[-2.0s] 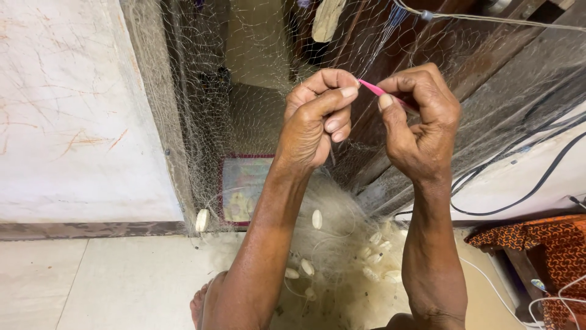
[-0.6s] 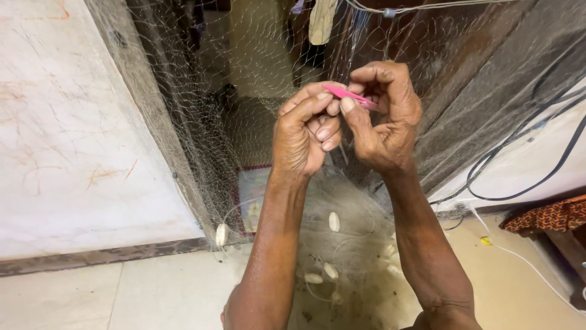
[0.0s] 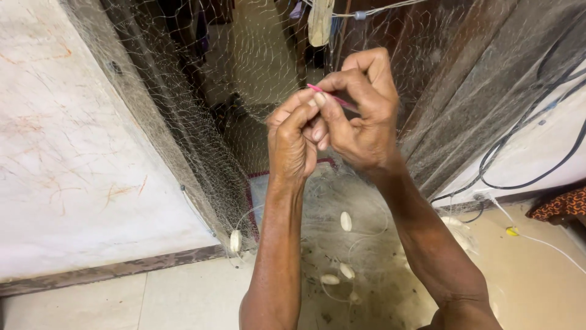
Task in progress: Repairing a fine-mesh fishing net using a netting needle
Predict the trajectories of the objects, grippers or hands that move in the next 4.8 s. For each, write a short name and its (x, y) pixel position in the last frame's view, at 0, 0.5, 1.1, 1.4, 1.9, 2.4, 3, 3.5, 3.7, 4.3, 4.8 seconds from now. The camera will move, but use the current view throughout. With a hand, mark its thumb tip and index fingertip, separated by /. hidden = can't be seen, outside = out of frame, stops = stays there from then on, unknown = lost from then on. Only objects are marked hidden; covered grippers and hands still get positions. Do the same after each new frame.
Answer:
pink netting needle: (335, 99) (443, 108) (376, 119) (399, 120) (363, 125) (390, 125) (386, 131) (393, 129) (393, 137) (398, 139) (433, 169)
fine-mesh fishing net: (307, 119) (309, 123) (300, 122) (294, 123) stops
left hand: (316, 103)/(325, 95) (314, 102)/(326, 91) (307, 100)/(317, 86) (310, 102)/(314, 87) (314, 99)/(318, 90) (310, 102)/(314, 91) (296, 95)/(296, 83) (319, 98)/(318, 85) (321, 97)/(321, 87) (320, 94)/(320, 88) (316, 95)/(319, 91)
right hand: (322, 90)/(321, 86) (455, 95)/(446, 90) (346, 104)/(341, 117) (375, 95)/(364, 111) (320, 130)/(317, 119) (371, 96)/(365, 114) (373, 103)/(368, 119) (383, 98)/(377, 115) (378, 109)/(373, 126) (376, 116)/(371, 131) (388, 157)/(378, 151)

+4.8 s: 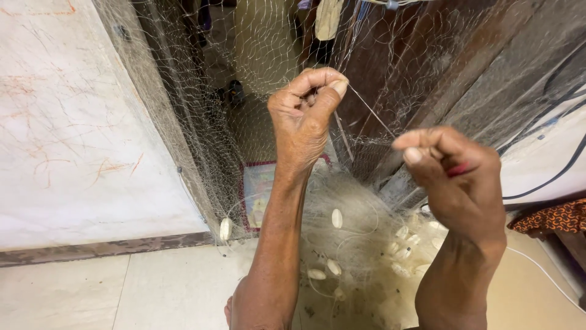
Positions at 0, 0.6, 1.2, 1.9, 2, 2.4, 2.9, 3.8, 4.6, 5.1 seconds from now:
pink netting needle: (454, 171) (365, 236) (335, 272) (341, 259) (342, 257) (341, 253) (344, 280) (363, 83) (360, 77) (360, 74)
right hand: (410, 154)/(398, 148) (321, 212)/(313, 203) (291, 288)/(283, 283) (291, 320)/(304, 318) (293, 324)/(304, 320) (296, 323)/(303, 320) (304, 319)/(293, 301) (376, 89)/(365, 73) (363, 75)/(365, 73) (373, 71)/(367, 70)

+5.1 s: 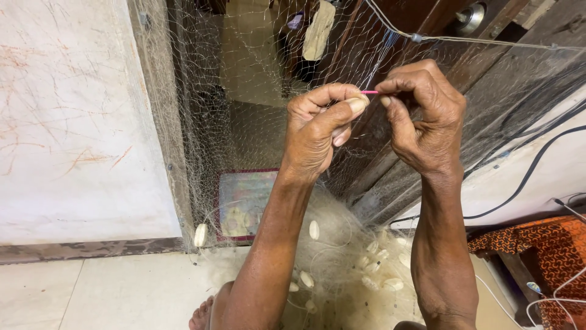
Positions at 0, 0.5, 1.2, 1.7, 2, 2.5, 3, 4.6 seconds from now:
pink netting needle: (375, 93) (373, 78) (351, 109) (507, 193) (448, 134) (391, 118) (429, 110) (441, 231)
right hand: (387, 91)/(382, 89) (369, 100)/(370, 78) (309, 146)/(313, 155) (484, 198)/(535, 201) (449, 141)/(446, 133) (406, 125)/(396, 116) (401, 107)/(384, 102) (568, 279)/(528, 277)

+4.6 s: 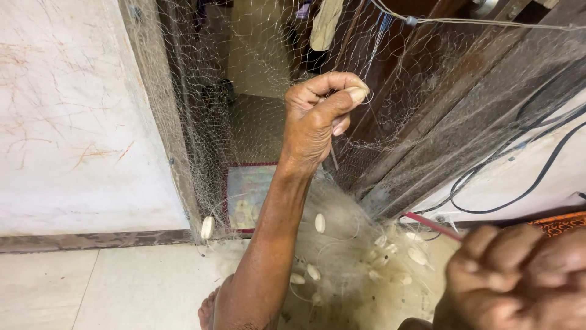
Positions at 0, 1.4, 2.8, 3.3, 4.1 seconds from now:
pink netting needle: (441, 230) (409, 174) (415, 117) (399, 89) (391, 105)
right hand: (578, 287)/(534, 282) (382, 183)/(376, 172) (430, 90)/(406, 75) (398, 95)/(386, 73) (382, 98)/(388, 94)

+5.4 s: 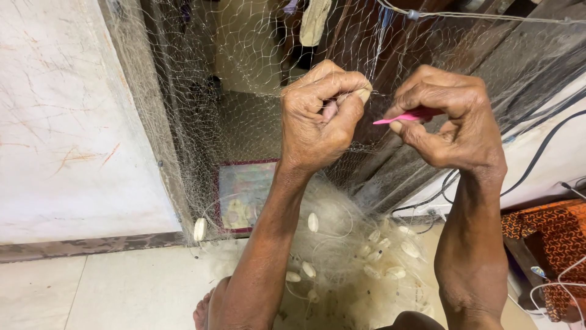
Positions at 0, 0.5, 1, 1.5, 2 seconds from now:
pink netting needle: (407, 116) (427, 103) (421, 91) (429, 99) (418, 103)
right hand: (388, 122)/(388, 116) (388, 111)/(389, 88) (368, 83)/(375, 86) (388, 103)/(392, 109) (396, 75)/(403, 81)

